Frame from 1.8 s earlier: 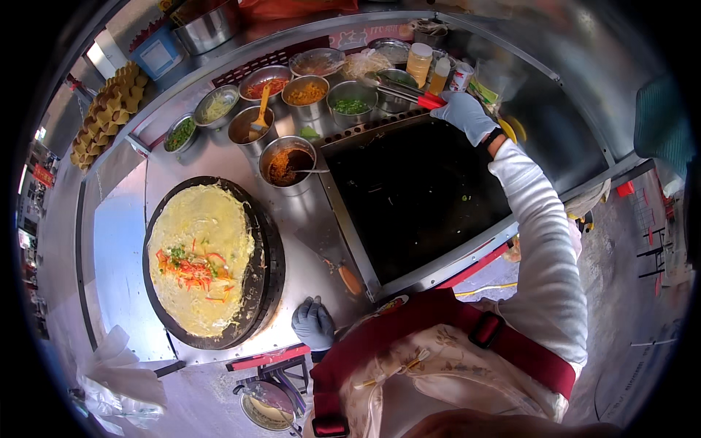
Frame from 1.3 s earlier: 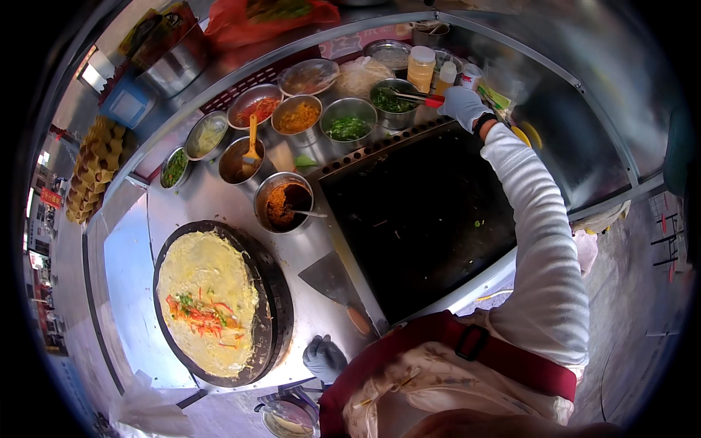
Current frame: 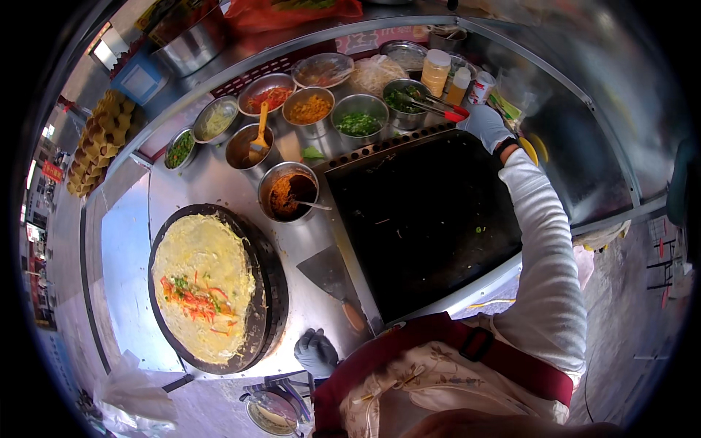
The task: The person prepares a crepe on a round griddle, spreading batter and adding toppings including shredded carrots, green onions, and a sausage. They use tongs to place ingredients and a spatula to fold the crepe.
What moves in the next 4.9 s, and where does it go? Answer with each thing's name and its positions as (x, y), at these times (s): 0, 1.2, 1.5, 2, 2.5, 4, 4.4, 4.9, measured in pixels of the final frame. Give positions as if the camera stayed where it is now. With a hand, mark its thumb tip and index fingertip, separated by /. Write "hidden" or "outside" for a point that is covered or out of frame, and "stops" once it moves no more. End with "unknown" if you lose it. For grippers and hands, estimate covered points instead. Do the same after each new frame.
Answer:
right hand: (459, 124)/(468, 114) (458, 142)/(468, 126) (456, 139)/(468, 124) (458, 137)/(467, 122) (463, 130)/(467, 117) (460, 133)/(469, 118) (458, 127)/(464, 117) (460, 127)/(468, 120)

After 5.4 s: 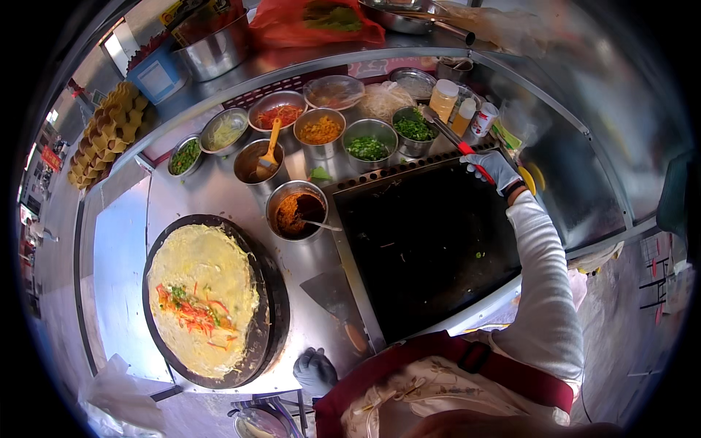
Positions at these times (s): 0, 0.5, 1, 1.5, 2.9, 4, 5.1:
left hand: (318, 353)/(319, 357) (318, 352)/(319, 357) (318, 353)/(320, 356) (318, 354)/(319, 357) (318, 350)/(317, 350) (369, 384)/(367, 374) (366, 390)/(368, 380)
right hand: (466, 156)/(466, 163) (462, 157)/(461, 163) (462, 156)/(466, 161) (464, 150)/(474, 144) (449, 152)/(447, 161) (448, 152)/(457, 160) (455, 156)/(465, 145)

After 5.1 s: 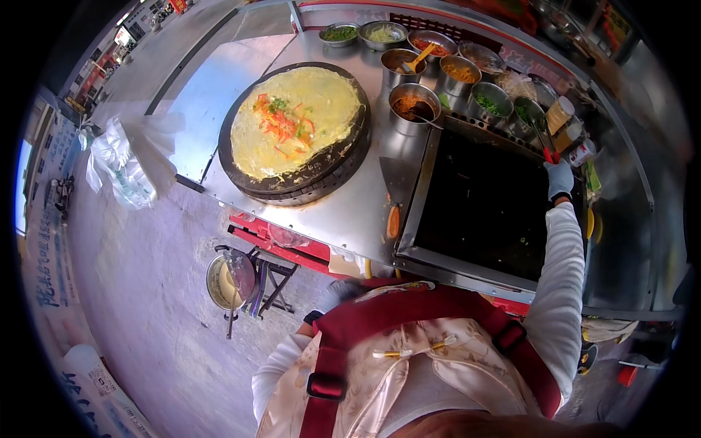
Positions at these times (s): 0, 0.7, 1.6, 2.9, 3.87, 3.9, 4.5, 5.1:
red-handled metal tongs: (544, 142) (548, 142) (503, 202) (513, 169) (512, 188) stops
left hand: (358, 288)/(366, 282) (348, 274)/(353, 262) (364, 239)/(375, 236) (353, 237)/(361, 229) (349, 228)/(356, 220) (349, 229)/(355, 220) (349, 235)/(347, 224) (357, 213)/(360, 202)
right hand: (547, 160)/(559, 159) (543, 167)/(553, 169) (506, 239)/(491, 228) (502, 200)/(520, 203) (563, 218)/(565, 216) (572, 218)/(572, 215) (585, 160)/(584, 164) (610, 185)/(610, 186)

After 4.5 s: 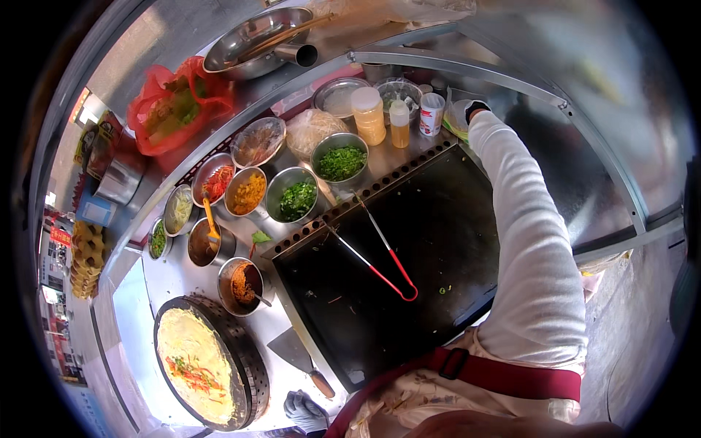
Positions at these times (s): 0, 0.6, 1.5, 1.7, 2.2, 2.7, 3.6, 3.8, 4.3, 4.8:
bunch of yellow snack packets: (96, 148) (96, 148) (96, 148) (96, 148) (96, 148) (96, 148) (96, 148) (96, 148) (96, 148) (82, 158)
bunch of red-wrapped sausages: hidden hidden hidden hidden hidden hidden (106, 132) (106, 132) (106, 132) (101, 166)
left hand: (309, 400)/(300, 394) (301, 370)/(294, 367) (318, 390)/(310, 384) (319, 408)/(315, 405) (281, 437)/(279, 431) (309, 422)/(305, 419) outside/(253, 433) (193, 393)/(190, 382) (112, 184)/(102, 169) (116, 207)/(106, 203)
right hand: (447, 103)/(450, 106) (494, 95)/(494, 95) (283, 302)/(276, 304) (214, 350)/(214, 346) (176, 340)/(178, 333) (182, 354)/(180, 345) (213, 377)/(208, 368) (299, 367)/(300, 369) (396, 359)/(402, 376) (396, 363)/(403, 376)

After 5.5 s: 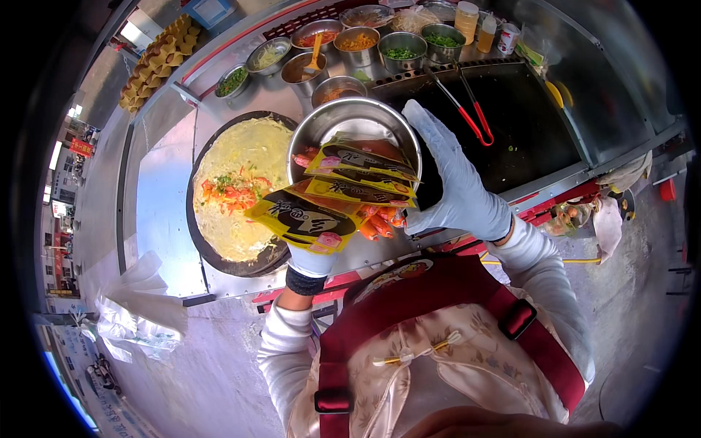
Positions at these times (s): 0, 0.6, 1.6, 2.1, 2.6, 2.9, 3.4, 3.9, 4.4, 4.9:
stainless steel pot: (354, 148) (372, 220) (364, 229) stops
bunch of yellow snack packets: (334, 195) (366, 230) (412, 160) (433, 157) (440, 159) (439, 162) stops
bunch of red-wrapped sausages: (380, 220) (405, 247) (390, 250) (388, 238) (384, 228) (384, 228) (377, 225) (379, 235) stops
left hand: (344, 225)/(339, 203) (374, 262)/(372, 256) (349, 247)/(360, 219) (365, 233)/(360, 228) (359, 198)/(370, 205) (376, 200)/(382, 198) (374, 268)/(386, 256) (353, 219)/(361, 213) (366, 233)/(351, 237) (345, 204)/(355, 202)
right hand: (404, 223)/(418, 109) (387, 217)/(383, 197) (439, 154)/(431, 144) (459, 154)/(456, 140) (464, 158)/(457, 146) (463, 160)/(456, 149) (468, 161)/(460, 153) (464, 161)/(455, 156) stops

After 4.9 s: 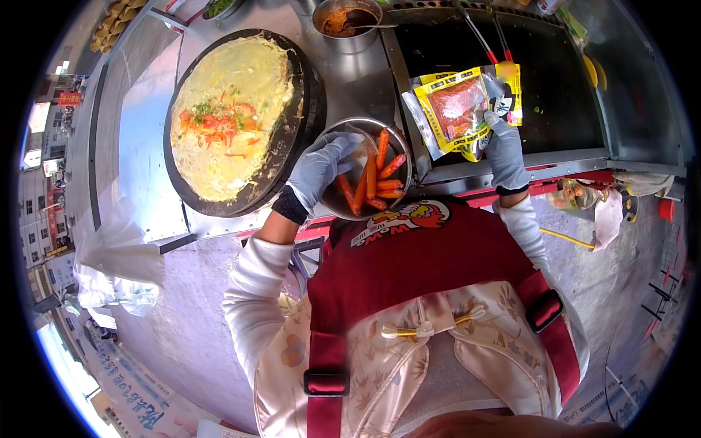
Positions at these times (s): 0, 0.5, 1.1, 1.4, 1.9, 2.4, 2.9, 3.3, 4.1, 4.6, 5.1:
bunch of yellow snack packets: (462, 109) (462, 110) (459, 111) (461, 113) (453, 108) (450, 107) (452, 104) (420, 101) (339, 141) (342, 153) (359, 143)
bunch of red-wrapped sausages: (377, 177) (377, 177) (386, 172) (390, 174) (385, 184) (372, 186) (365, 181) (352, 181) (362, 191) (347, 194) (347, 190)
left hand: (341, 137)/(354, 136) (363, 157)/(366, 153) (385, 173)/(386, 135) (393, 178)/(400, 161) (385, 196)/(399, 174) (383, 197)/(392, 188) (392, 214)/(397, 202) (378, 210)/(382, 198) (370, 183)/(372, 177) (334, 216)/(319, 178) (348, 213)/(322, 161)
right hand: (489, 112)/(477, 104) (488, 112)/(478, 102) (485, 114)/(479, 101) (487, 117)/(480, 104) (478, 109)/(474, 93) (474, 110)/(469, 91) (483, 104)/(476, 87) (458, 96)/(437, 79) (369, 153)/(356, 123) (380, 156)/(365, 133) (418, 194)/(408, 170)

